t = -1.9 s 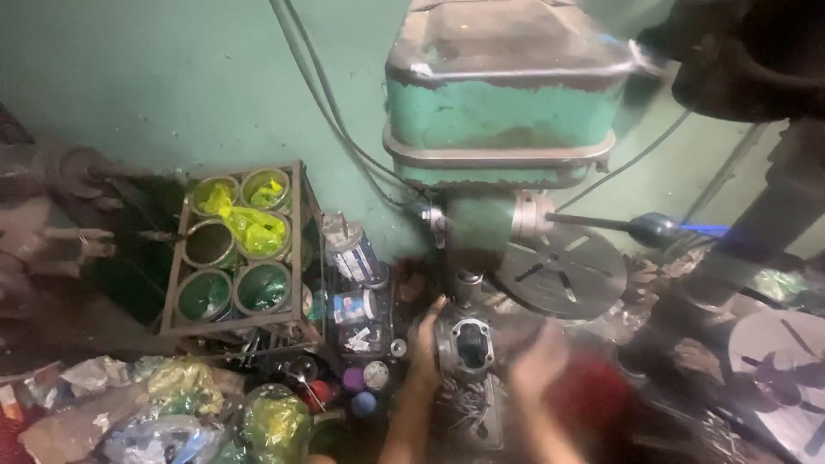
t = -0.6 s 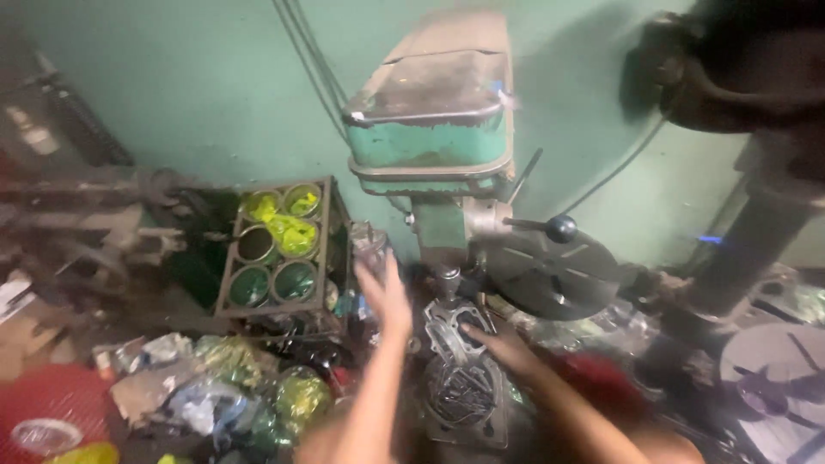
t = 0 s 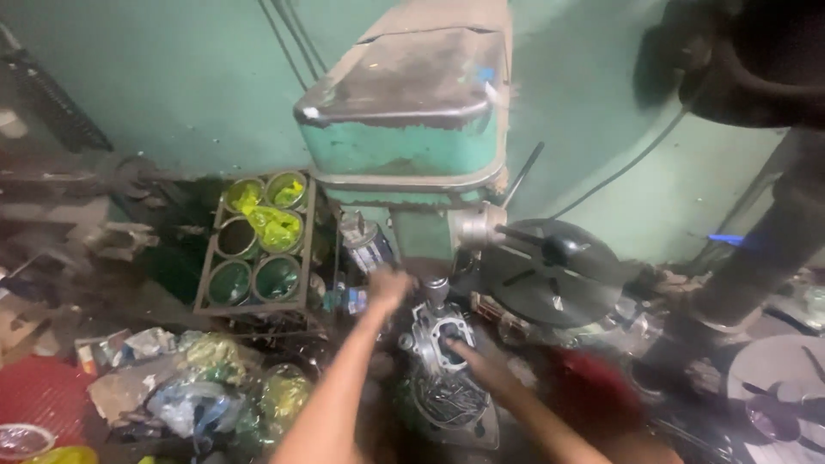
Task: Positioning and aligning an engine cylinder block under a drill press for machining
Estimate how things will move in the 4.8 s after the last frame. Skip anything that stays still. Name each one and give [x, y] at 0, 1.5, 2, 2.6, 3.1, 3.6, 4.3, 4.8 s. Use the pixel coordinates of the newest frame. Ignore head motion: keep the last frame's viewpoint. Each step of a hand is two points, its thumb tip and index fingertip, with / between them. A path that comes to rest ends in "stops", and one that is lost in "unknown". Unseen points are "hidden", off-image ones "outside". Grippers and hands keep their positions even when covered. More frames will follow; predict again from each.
left hand: [411, 282]/[409, 285] [439, 302]/[432, 311] [457, 287]/[436, 310] [439, 308]/[433, 312] [442, 305]/[441, 309] [437, 308]/[440, 308] [438, 303]/[431, 310] [448, 298]/[452, 307]
right hand: [446, 340]/[453, 329] [450, 333]/[461, 315] [445, 337]/[451, 329] [446, 333]/[458, 317] [446, 333]/[453, 320] [445, 333]/[457, 312] [443, 332]/[460, 305] [447, 329]/[456, 298]

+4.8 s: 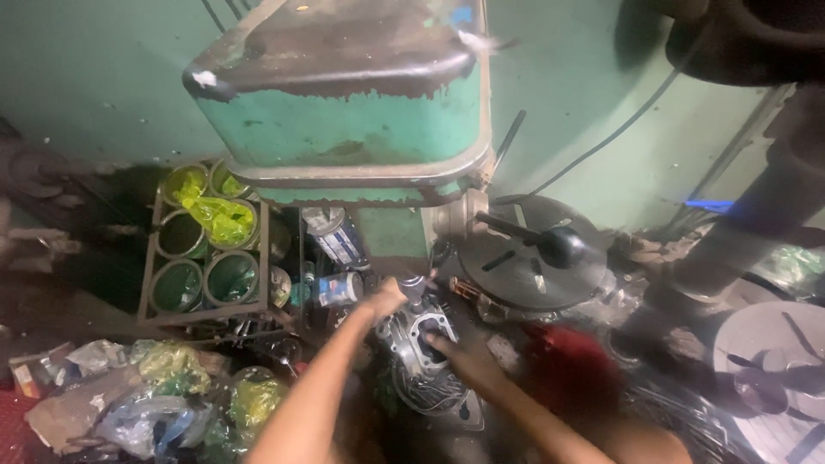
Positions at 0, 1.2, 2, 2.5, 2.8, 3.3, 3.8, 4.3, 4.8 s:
left hand: [425, 292]/[430, 300] [424, 288]/[429, 293] [427, 286]/[431, 295] [428, 287]/[432, 292] [425, 290]/[415, 304] [442, 296]/[433, 291] [409, 297]/[420, 299] [395, 304]/[400, 295] [410, 294]/[419, 295]
right hand: [426, 332]/[435, 293] [428, 334]/[433, 307] [429, 334]/[436, 310] [426, 338]/[440, 308] [429, 337]/[429, 318] [419, 335]/[438, 313] [453, 319]/[444, 331] [455, 316]/[445, 315] [455, 314]/[452, 311]

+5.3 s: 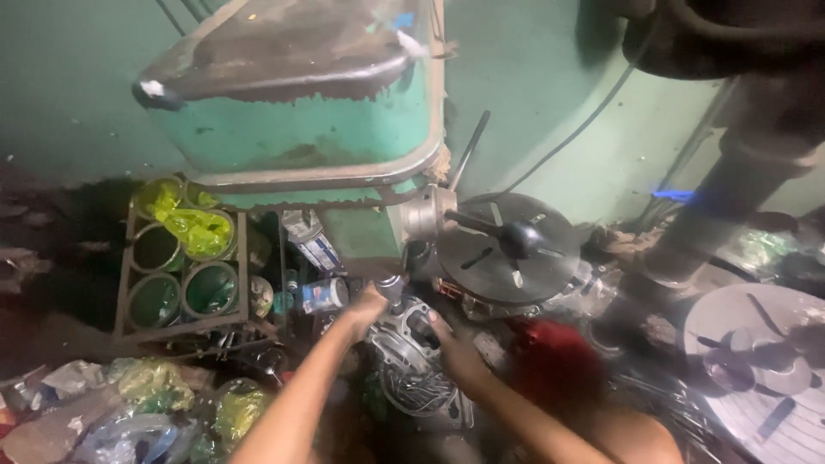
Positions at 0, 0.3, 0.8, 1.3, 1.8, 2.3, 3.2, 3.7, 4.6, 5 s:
left hand: [390, 292]/[384, 289] [388, 298]/[386, 291] [388, 300]/[380, 280] [397, 287]/[385, 288] [411, 281]/[389, 295] [381, 306]/[371, 280] [408, 282]/[408, 299] [395, 290]/[401, 296] [378, 297]/[383, 295] [376, 301]/[382, 296]

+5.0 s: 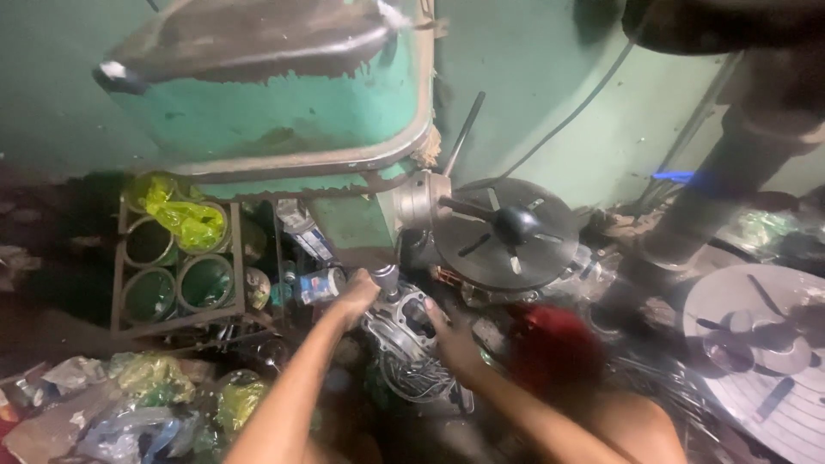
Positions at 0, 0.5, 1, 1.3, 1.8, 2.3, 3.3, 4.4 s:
left hand: [371, 290]/[377, 284] [377, 287]/[378, 279] [374, 292]/[382, 289] [371, 293]/[370, 273] [397, 277]/[393, 281] [391, 284]/[388, 282] [410, 265]/[399, 276] [410, 271]/[396, 282]
right hand: [428, 299]/[438, 299] [418, 296]/[435, 299] [428, 302]/[429, 298] [429, 299]/[431, 299] [424, 306]/[428, 297] [415, 313]/[439, 296] stops

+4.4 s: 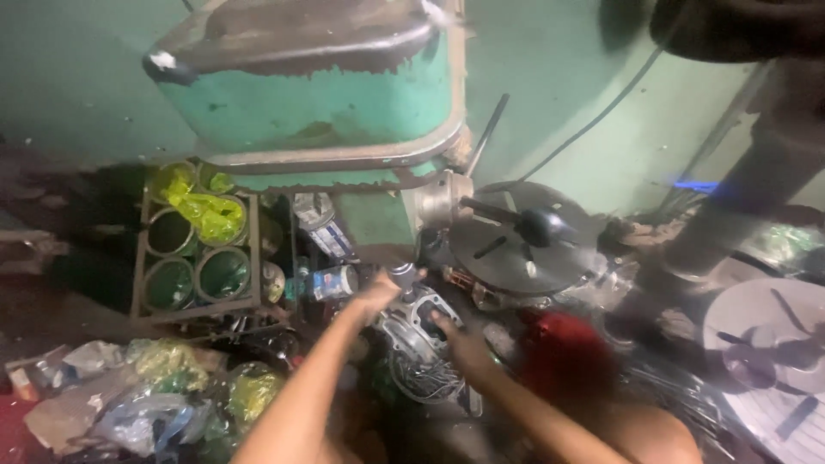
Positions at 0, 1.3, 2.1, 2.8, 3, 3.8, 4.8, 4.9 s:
left hand: [430, 271]/[415, 282] [425, 267]/[416, 283] [395, 292]/[389, 270] [404, 282]/[398, 282] [389, 292]/[394, 278] [418, 274]/[390, 273] [410, 280]/[397, 283] [429, 267]/[386, 268]

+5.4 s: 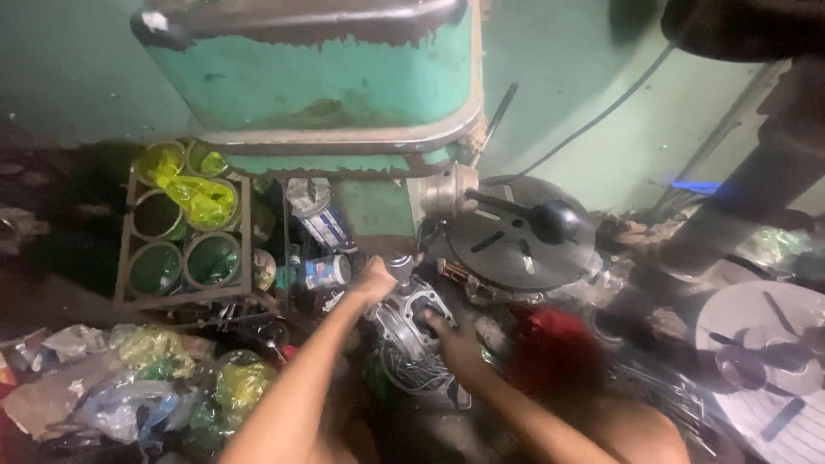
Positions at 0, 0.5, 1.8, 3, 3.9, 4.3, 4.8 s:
left hand: [405, 277]/[398, 279] [418, 268]/[397, 285] [415, 275]/[420, 276] [412, 273]/[419, 273] [416, 265]/[422, 273] [419, 265]/[393, 272] [391, 280]/[383, 264]

